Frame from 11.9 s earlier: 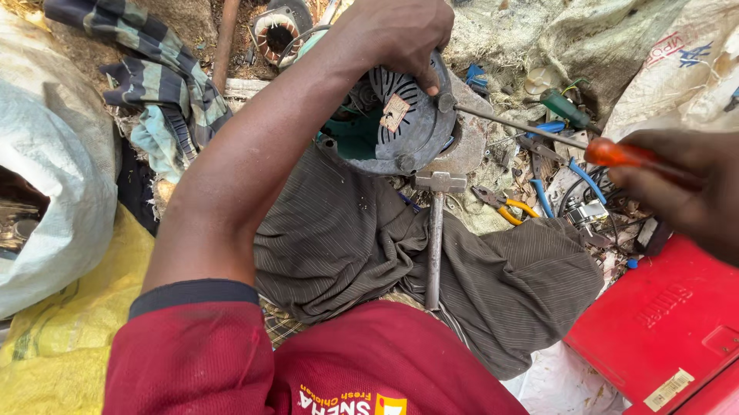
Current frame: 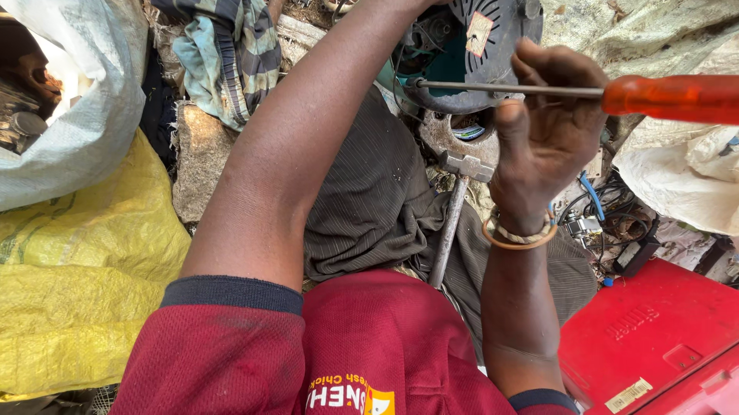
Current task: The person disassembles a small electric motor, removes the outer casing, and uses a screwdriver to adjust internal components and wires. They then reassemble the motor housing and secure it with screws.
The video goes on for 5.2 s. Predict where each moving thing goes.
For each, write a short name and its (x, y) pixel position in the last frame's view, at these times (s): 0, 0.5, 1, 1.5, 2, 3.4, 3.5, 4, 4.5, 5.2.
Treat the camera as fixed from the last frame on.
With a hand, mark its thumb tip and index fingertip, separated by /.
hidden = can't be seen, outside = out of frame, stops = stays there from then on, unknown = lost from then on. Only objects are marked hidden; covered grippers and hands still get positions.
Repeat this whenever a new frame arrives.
red-handled screwdriver: (610, 96) (517, 182) (491, 197) stops
dark grey vented base cover: hidden hidden (461, 68) (500, 108) (375, 44) outside outside outside (533, 243) hidden
teal motor housing: hidden hidden hidden (427, 91) (427, 91) (427, 91) (427, 91) (427, 91) (427, 91) (439, 79)
right hand: (518, 88)/(567, 59) (535, 179)/(530, 162) (487, 97)/(487, 87) (546, 154)/(544, 129) (415, 129)/(434, 70) (471, 174)/(473, 169) (464, 173)/(467, 166) (480, 180)/(479, 171) (583, 288)/(565, 256) outside

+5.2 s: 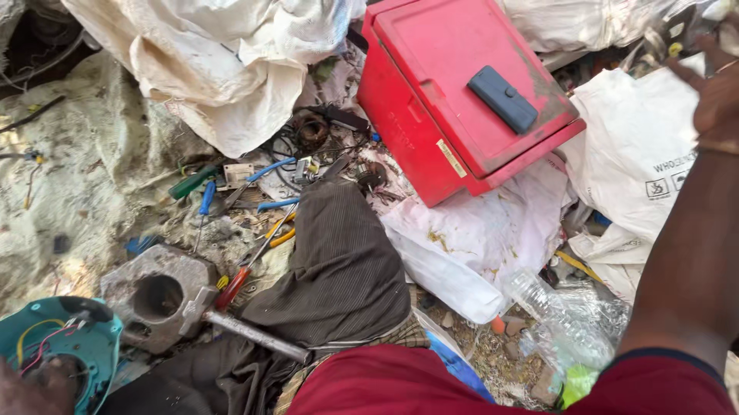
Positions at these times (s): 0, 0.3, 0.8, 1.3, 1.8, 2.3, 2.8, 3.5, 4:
teal motor housing: outside (23, 408) (31, 389) (51, 393) stops
black rotary switch: (83, 311) (83, 311) outside outside outside outside outside outside outside
blue-handled metal snips: (248, 188) (248, 188) (248, 188) (248, 188) (248, 188) (248, 188) (267, 205) (161, 385) (219, 399)
right hand: (705, 35)/(681, 37) (426, 183)/(418, 175) (242, 275)/(240, 267) outside/(125, 377) outside/(188, 403) (258, 221)/(254, 196) (286, 192)/(282, 186) (249, 363)/(186, 338) (282, 381)/(231, 368)

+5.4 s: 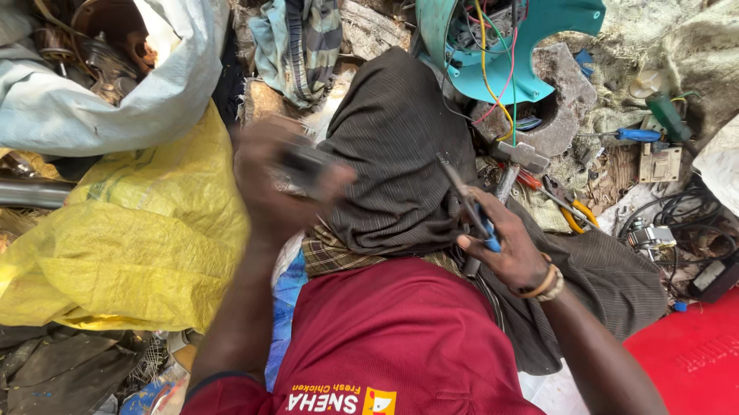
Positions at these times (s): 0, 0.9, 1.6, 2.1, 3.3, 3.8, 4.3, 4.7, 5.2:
teal motor housing: (502, 40) (500, 45) (503, 47) (508, 46) hidden hidden (519, 58) (530, 29) (530, 29)
blue-handled metal snips: (471, 207) (616, 188) (590, 172) stops
black power cord: hidden hidden (506, 36) (504, 45) (476, 17) (485, 25) (505, 140) (504, 225) (390, 206)
left hand: (334, 173)/(282, 140) outside (494, 21)/outside (481, 34)/outside unknown
right hand: (461, 241)/(465, 195) (573, 193)/(631, 170) (503, 51)/(493, 46) (498, 69)/(488, 66) outside/(458, 7) (473, 2)/(468, 5) (491, 151)/(493, 133) (515, 235)/(505, 208) (409, 181)/(415, 190)

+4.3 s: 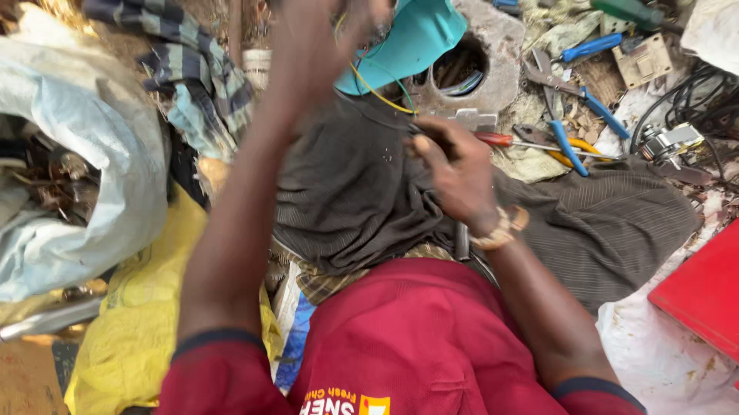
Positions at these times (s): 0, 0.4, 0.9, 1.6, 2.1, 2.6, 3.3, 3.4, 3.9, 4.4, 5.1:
teal motor housing: (402, 37) (397, 6) (397, 6) (397, 6) (397, 6) (397, 6) (397, 6) (397, 6) (386, 38) (482, 37) (474, 38)
black power cord: (410, 129) (431, 213) (317, 233) (318, 229) outside (168, 333) hidden hidden hidden hidden hidden
metal hammer: (468, 173) (468, 173) (468, 173) (468, 173) (468, 173) (468, 173) (468, 173) (468, 173) (468, 173) (451, 183) (459, 203)
left hand: (388, 75)/(378, 12) (425, 231)/(406, 219) (23, 375)/(47, 385) (297, 239)/(316, 224) outside (183, 229)/(189, 240) (190, 314)/(175, 307) (219, 220)/(208, 208) (314, 23)/outside outside (400, 12)/outside
right hand: (418, 137)/(414, 118) (456, 219)/(444, 191) (355, 194)/(372, 197) (334, 237)/(328, 214) (303, 306)/(285, 289) (317, 263)/(323, 236) (413, 61)/(456, 27) (416, 62)/(430, 60) (404, 157)/(400, 150) (439, 176)/(451, 180) (487, 153)/(490, 142)

